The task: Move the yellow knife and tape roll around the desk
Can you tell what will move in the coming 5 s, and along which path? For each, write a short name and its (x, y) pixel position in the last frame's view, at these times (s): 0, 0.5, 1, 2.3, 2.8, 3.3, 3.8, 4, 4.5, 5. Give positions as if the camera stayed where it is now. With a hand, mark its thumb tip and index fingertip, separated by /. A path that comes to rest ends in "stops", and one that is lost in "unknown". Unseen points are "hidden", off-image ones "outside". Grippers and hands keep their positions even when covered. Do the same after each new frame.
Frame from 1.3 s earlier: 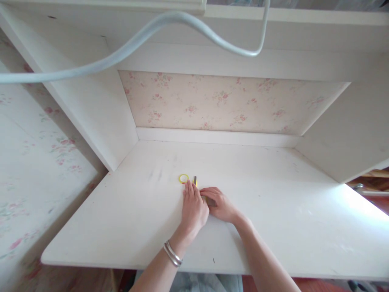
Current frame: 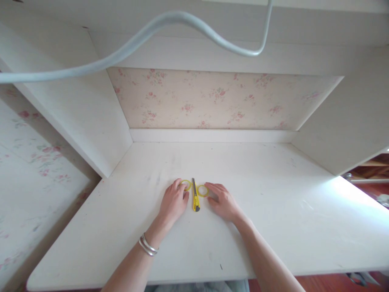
yellow tape roll: (185, 186) (187, 186) (187, 188) (204, 190) stops
left hand: (187, 192)/(189, 188) (188, 193)/(191, 190) (189, 194)/(191, 191) (202, 193)/(205, 188) (189, 189)/(193, 185) (189, 191)/(193, 187) unknown

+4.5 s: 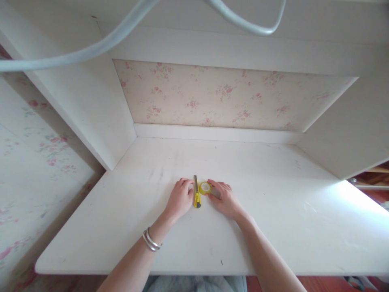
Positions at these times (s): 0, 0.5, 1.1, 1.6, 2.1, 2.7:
yellow utility knife: (197, 192) (196, 192) (197, 192) (197, 192) (197, 191) (232, 193)
yellow tape roll: (205, 187) (205, 187) (205, 188) (211, 190) (267, 191) (263, 193)
yellow tape roll: (205, 190) (205, 190) (205, 191) (211, 193) (266, 194) (263, 196)
left hand: (190, 190)/(196, 184) (192, 189)/(193, 186) (196, 191)/(194, 191) (197, 192)/(193, 194) (202, 198)/(195, 203) (238, 201)/(229, 202)
right hand: (212, 194)/(208, 181) (206, 194)/(207, 182) (205, 195)/(206, 181) (211, 195)/(211, 181) (263, 196)/(268, 184) (264, 200)/(267, 185)

